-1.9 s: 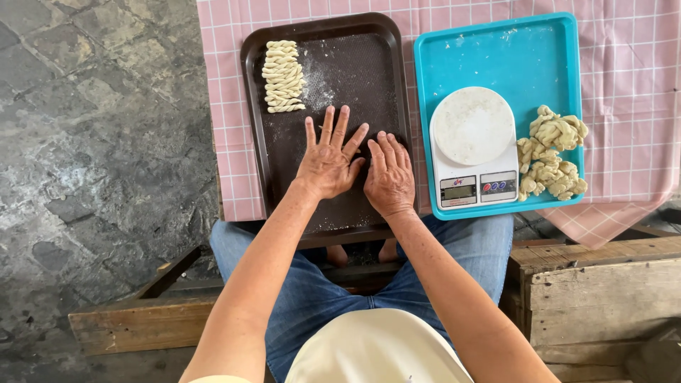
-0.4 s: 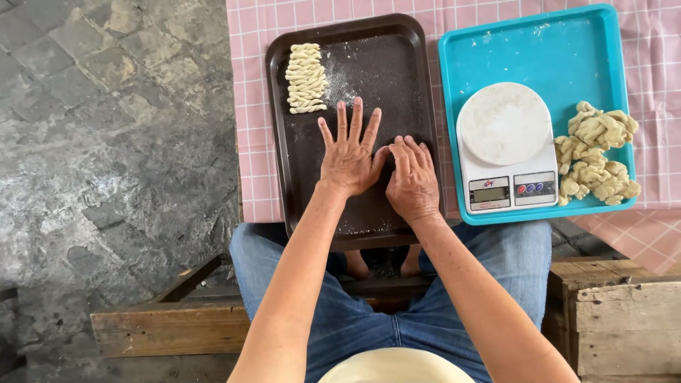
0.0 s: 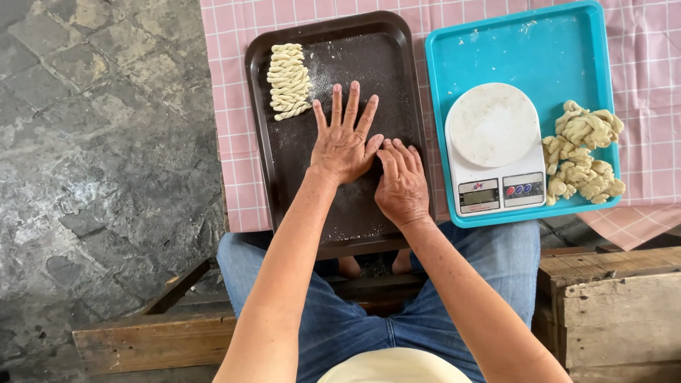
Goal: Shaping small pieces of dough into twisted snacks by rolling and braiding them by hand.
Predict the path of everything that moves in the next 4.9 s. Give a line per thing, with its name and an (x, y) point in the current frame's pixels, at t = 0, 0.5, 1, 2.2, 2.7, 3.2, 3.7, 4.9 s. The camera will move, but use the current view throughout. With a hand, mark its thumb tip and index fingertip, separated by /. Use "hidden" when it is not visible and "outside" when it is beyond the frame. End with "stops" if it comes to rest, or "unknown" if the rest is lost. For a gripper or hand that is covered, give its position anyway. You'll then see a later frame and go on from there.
thin dough strand: hidden hidden hidden (337, 192) (337, 189) (338, 182) (338, 175) (342, 148)
left hand: (380, 137)/(376, 97) (378, 166)/(374, 127) (380, 148)/(379, 111) (357, 233)/(353, 205) (363, 226)/(356, 195) (365, 222)/(359, 184) (371, 211)/(363, 172) (377, 163)/(384, 126)
right hand: (390, 172)/(380, 151) (389, 170)/(382, 166) stops

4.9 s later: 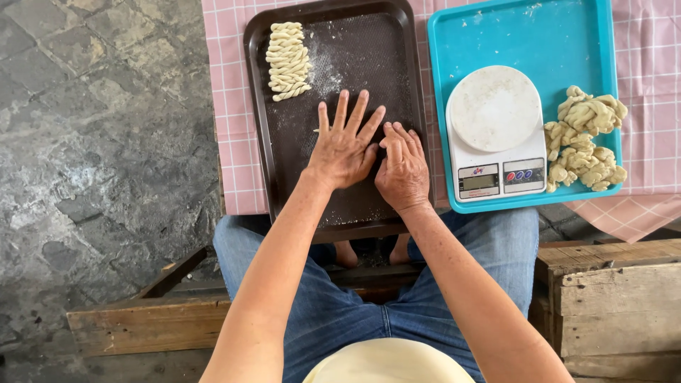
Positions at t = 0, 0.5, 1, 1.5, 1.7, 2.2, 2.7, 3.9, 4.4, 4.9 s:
thin dough strand: (340, 132) (345, 114) hidden hidden hidden (335, 159) (333, 159) (333, 168) (331, 185) (331, 170)
left hand: (375, 147)/(383, 109) (382, 125)/(384, 86) (356, 176)/(366, 134) (332, 161)/(348, 146) (341, 159)/(355, 141) (315, 158)/(316, 156) (352, 188)/(356, 166) (377, 145)/(369, 105) (373, 176)/(368, 139) (377, 152)/(375, 115)
right hand: (390, 158)/(383, 148) (392, 157)/(383, 147) (369, 158)/(373, 142) (350, 166)/(358, 151) (351, 167)/(356, 152) (355, 159)/(358, 157) (372, 155)/(366, 150) (388, 160)/(382, 154) stops

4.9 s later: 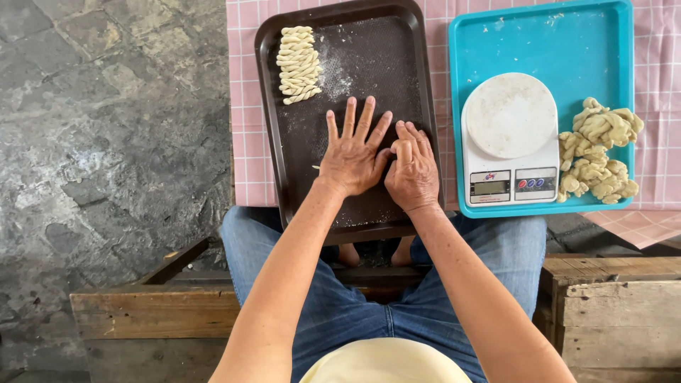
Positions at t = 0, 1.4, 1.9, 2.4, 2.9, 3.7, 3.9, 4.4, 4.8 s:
thin dough strand: (343, 167) (343, 152) (345, 149) (343, 143) (343, 135) (341, 153) (329, 151) (329, 148) (327, 142)
left hand: (389, 151)/(389, 115) (366, 193)/(367, 158) (375, 189)/(370, 152) (379, 180)/(374, 141) (383, 166)/(383, 129) (338, 160)/(344, 148) (350, 181)/(356, 158) (349, 185)/(358, 152) (355, 180)/(362, 142)

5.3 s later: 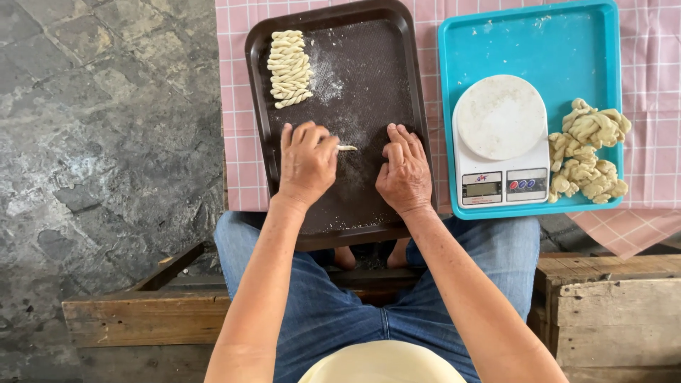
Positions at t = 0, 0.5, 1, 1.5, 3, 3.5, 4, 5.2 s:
thin dough strand: (337, 148) (339, 160) (325, 159) (320, 141) (317, 158) (323, 169) (340, 168) (347, 157)
left hand: (335, 151)/(337, 139) (335, 178)/(319, 149) (331, 210)/(309, 148) (326, 213)/(305, 147) (326, 208)/(303, 144) (328, 206)/(309, 149) (322, 173)/(320, 166) (381, 126)/(378, 89)
right hand: (389, 164)/(387, 158) (388, 163)/(383, 153) (337, 199)/(340, 161) (332, 169)/(336, 130) (321, 123)/(340, 85) (336, 140)/(344, 104) (364, 174)/(367, 169) (392, 176)/(384, 170)

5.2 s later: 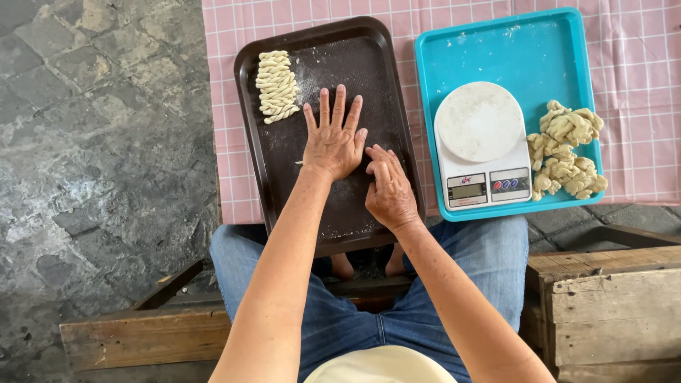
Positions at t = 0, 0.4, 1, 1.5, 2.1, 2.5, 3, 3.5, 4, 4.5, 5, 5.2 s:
thin dough strand: (334, 164) (335, 174) (332, 183) (331, 179) (334, 170) (334, 173) (335, 180) (337, 197) (333, 178) (337, 174) (335, 180) (334, 184)
left hand: (365, 132)/(359, 98) (367, 158)/(362, 124) (325, 188)/(324, 167) (351, 213)/(343, 181) (366, 133)/(360, 101) (367, 138)/(361, 105) (371, 156)/(364, 121) (357, 191)/(366, 170) (314, 180)/(313, 178) (357, 135)/(348, 105) (357, 149)/(352, 115) (357, 157)/(352, 124)
right hand: (378, 180)/(369, 174) (380, 181)/(372, 175) (359, 183)/(362, 174) (356, 178)/(355, 172) (377, 179)/(364, 156) (380, 177)/(367, 155) (382, 180)/(369, 162) (379, 178)/(369, 167) (354, 182)/(352, 175) (372, 176)/(361, 161) (376, 180)/(364, 167) (376, 180)/(366, 168)

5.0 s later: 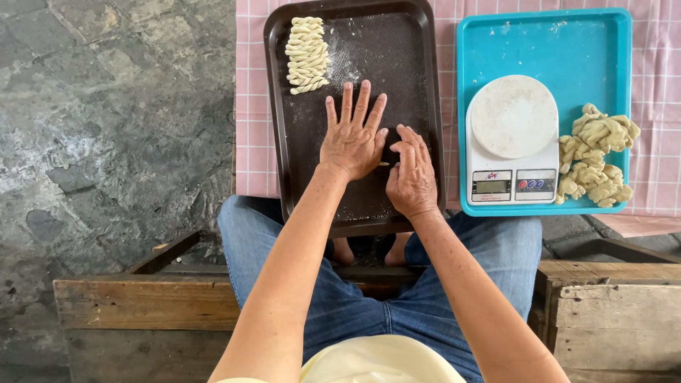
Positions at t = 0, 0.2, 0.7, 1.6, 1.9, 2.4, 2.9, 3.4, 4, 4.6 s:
thin dough strand: (358, 162) (357, 166) (360, 192) (359, 124) (351, 124) (343, 129) (341, 136) (338, 141) (353, 127) (349, 134)
left hand: (385, 131)/(384, 96) (384, 140)/(383, 105) (374, 180)/(373, 155) (344, 131)/(342, 121) (341, 144)/(329, 113) (348, 165)/(328, 109) stops
right hand: (401, 166)/(392, 151) (401, 166)/(394, 152) (399, 165)/(393, 153) (380, 147)/(387, 135) (384, 97)/(389, 76) (353, 96)/(369, 61) (348, 107)/(364, 70) (343, 123)/(359, 84) (370, 122)/(368, 113) (350, 157)/(363, 115)

